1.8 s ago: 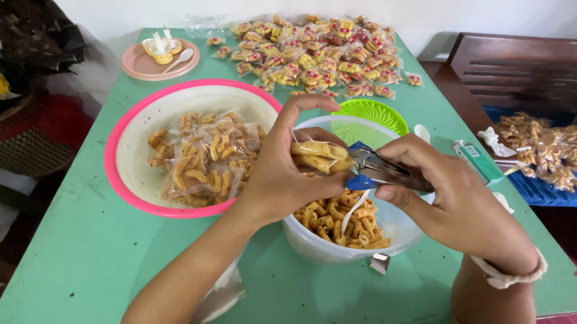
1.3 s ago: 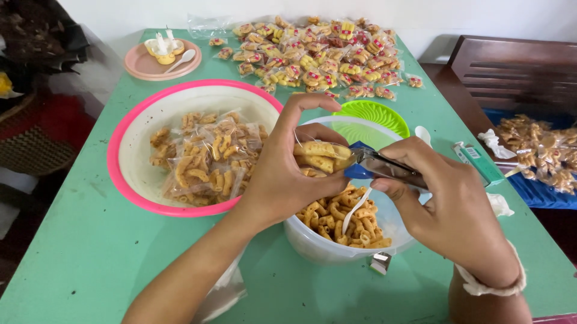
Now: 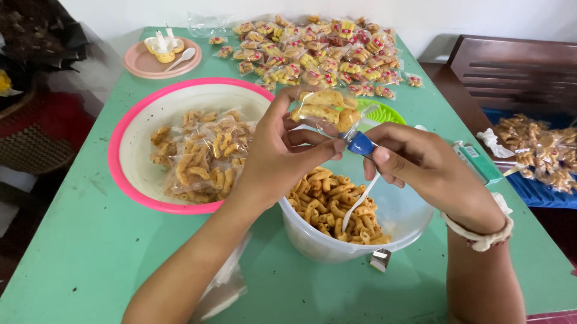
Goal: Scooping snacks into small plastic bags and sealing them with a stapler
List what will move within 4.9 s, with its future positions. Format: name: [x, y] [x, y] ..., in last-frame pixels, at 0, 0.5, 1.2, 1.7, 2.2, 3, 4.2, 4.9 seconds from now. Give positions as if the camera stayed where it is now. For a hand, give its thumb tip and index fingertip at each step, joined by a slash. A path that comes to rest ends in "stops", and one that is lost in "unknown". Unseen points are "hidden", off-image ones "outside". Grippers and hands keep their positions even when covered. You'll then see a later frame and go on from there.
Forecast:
blue and silver stapler: [362, 145] [357, 141] [368, 146] [377, 139] [336, 314] hidden [300, 268] [297, 272]
small clear snack bag: [326, 110] [326, 111] [325, 119] [308, 105] [262, 86] hidden hidden hidden
small clear snack bag: hidden hidden hidden hidden hidden hidden [246, 255] [246, 274]
left hand: [343, 147]/[318, 100] [343, 146]/[322, 93] [349, 142]/[343, 102] [317, 112]/[322, 100] [279, 101]/[258, 81] [215, 103]/[191, 89] [243, 108]/[221, 97] [256, 89]/[251, 91]
right hand: [373, 150]/[356, 159] [369, 146]/[359, 154] [366, 149]/[359, 152] [388, 154]/[373, 145] outside [244, 292]/[258, 265] [243, 287]/[247, 290] [289, 304]/[270, 276]

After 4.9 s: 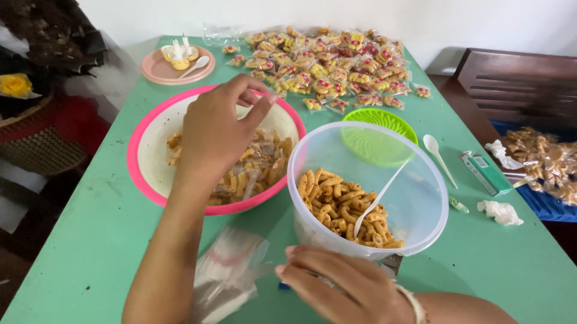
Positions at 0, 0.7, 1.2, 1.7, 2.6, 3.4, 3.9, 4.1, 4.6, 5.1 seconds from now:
small clear snack bag: [263, 270] [375, 164] [374, 157] [375, 164] [377, 166] [370, 157] [369, 142] [361, 132] [351, 135] [364, 150]
long white plastic spoon: [380, 196] [380, 196] [380, 196] [371, 199] [365, 204] [365, 209] [366, 202] [366, 199] [404, 175] [439, 155]
left hand: [273, 95]/[267, 98] [354, 165]/[369, 157] [362, 162]/[367, 140] [364, 169]/[371, 154] [361, 170]/[370, 158] [363, 170]/[371, 157] [362, 156]/[366, 137] [355, 149]/[358, 128] [345, 147]/[349, 130] [348, 165]/[354, 148]
right hand: [305, 300]/[285, 273] [405, 146]/[403, 141] [379, 170]/[366, 165] [385, 188]/[383, 197] [380, 202]/[371, 207] [378, 204]/[370, 217] [386, 194]/[371, 205] [384, 193]/[370, 206] [433, 170]/[414, 175] [469, 150]/[455, 160]

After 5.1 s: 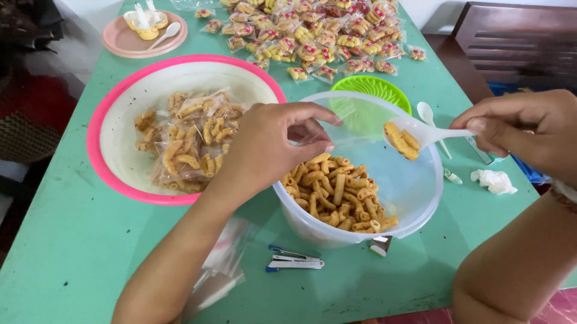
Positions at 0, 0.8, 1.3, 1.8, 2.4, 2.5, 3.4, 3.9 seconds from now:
small clear snack bag: [350, 126] [363, 157] [366, 147] [359, 135] [342, 97] [344, 95] [349, 106] [347, 109]
long white plastic spoon: [437, 134] [421, 147] [436, 128] [430, 86] [353, 165] [339, 171] [343, 182] [341, 195]
left hand: [332, 144]/[339, 124] [340, 185]/[353, 150] [337, 176]/[345, 135] [340, 161]/[346, 124] [333, 129]/[332, 88] [338, 128]/[335, 89] [342, 126]/[341, 104] [341, 129]/[341, 105]
right hand: [469, 121]/[454, 132] [450, 135]/[442, 144] [512, 115]/[509, 76] [540, 54]/[522, 47] [369, 148]/[362, 146] [349, 152]/[341, 153] [350, 179]/[344, 177] [343, 188]/[337, 194]

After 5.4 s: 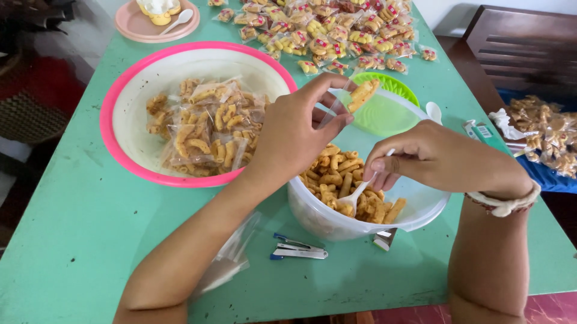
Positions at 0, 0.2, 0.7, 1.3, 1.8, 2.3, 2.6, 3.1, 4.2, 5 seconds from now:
small clear snack bag: [361, 96] [360, 96] [358, 92] [354, 81] [354, 84] [355, 83] [354, 83] [354, 83] [352, 80] [349, 84]
long white plastic spoon: [363, 186] [365, 178] [367, 152] [369, 143] [379, 161] [352, 192] [356, 192] [361, 159] [363, 143] [345, 175]
left hand: [352, 117]/[352, 92] [352, 118]/[353, 94] [352, 112]/[350, 88] [351, 105]/[345, 77] [352, 109]/[345, 78] [351, 107]/[346, 77] [352, 107]/[344, 79] [352, 107]/[344, 78] [351, 106]/[341, 80] [349, 105]/[340, 80]
right hand: [376, 168]/[364, 182] [387, 149]/[370, 166] [393, 110]/[380, 131] [398, 102]/[384, 122] [428, 143]/[391, 149] [364, 181]/[349, 194] [374, 178]/[356, 190] [383, 127]/[370, 146] [393, 104]/[381, 120] [369, 162]/[352, 177]

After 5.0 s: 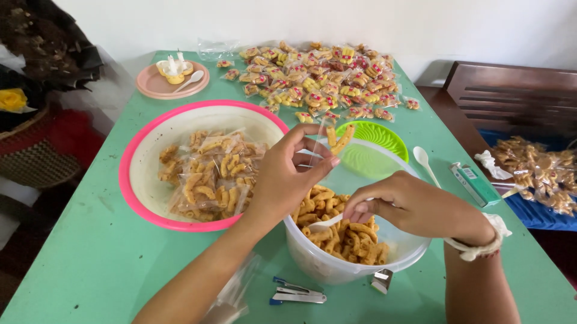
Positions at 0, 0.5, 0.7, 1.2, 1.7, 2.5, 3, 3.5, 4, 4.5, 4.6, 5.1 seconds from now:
small clear snack bag: [335, 141] [338, 142] [338, 142] [338, 143] [340, 143] [345, 149] [355, 162] [356, 165] [354, 174] [354, 172] stops
long white plastic spoon: [337, 219] [336, 231] [335, 239] [353, 220] [349, 197] [430, 154] [433, 133] [429, 133] [427, 138] [428, 136] [428, 135] [435, 127]
left hand: [336, 159]/[328, 138] [339, 160]/[329, 138] [338, 160]/[329, 138] [339, 161]/[328, 137] [342, 162]/[329, 136] [343, 169]/[334, 141] [350, 180]/[346, 155] [348, 179]/[351, 150] [341, 171]/[351, 156] [339, 173]/[346, 151] [339, 173]/[347, 152] [339, 173]/[353, 152]
right hand: [357, 207]/[343, 220] [349, 228]/[338, 236] [349, 228]/[342, 243] [368, 198]/[354, 213] [370, 168]/[359, 180] [481, 125]/[462, 134] [482, 111]/[461, 122] [482, 111]/[463, 111] [472, 113]/[455, 110] [475, 115]/[463, 116] [475, 113]/[464, 116] [502, 112]/[491, 114]

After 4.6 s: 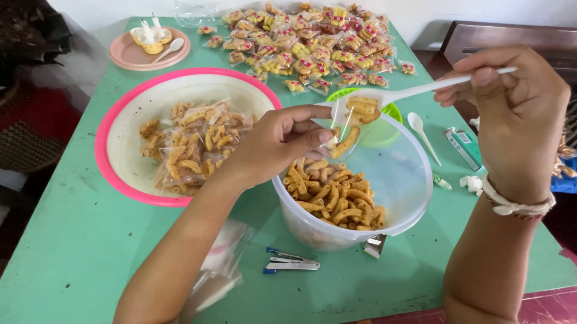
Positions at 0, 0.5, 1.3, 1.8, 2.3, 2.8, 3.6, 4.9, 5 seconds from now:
small clear snack bag: [345, 135] [346, 132] [341, 122] [344, 122] [339, 127] [334, 130] [346, 147] [342, 155] [340, 158]
long white plastic spoon: [424, 89] [432, 79] [446, 80] [454, 69] [442, 87] [407, 129] [357, 167] stops
left hand: [328, 137]/[336, 115] [328, 137]/[342, 115] [326, 134]/[338, 110] [325, 136]/[336, 111] [323, 135]/[330, 108] [327, 129]/[336, 117] [350, 148]/[350, 131] [346, 143]/[350, 129] [346, 141]/[346, 132]
right hand: [477, 61]/[463, 67] [507, 56]/[493, 61] [541, 55]/[513, 56] [552, 53]/[520, 53] [542, 62]/[512, 69] [451, 119]/[432, 118] [354, 130]/[358, 127] [357, 139]/[371, 109] [355, 139]/[367, 109]

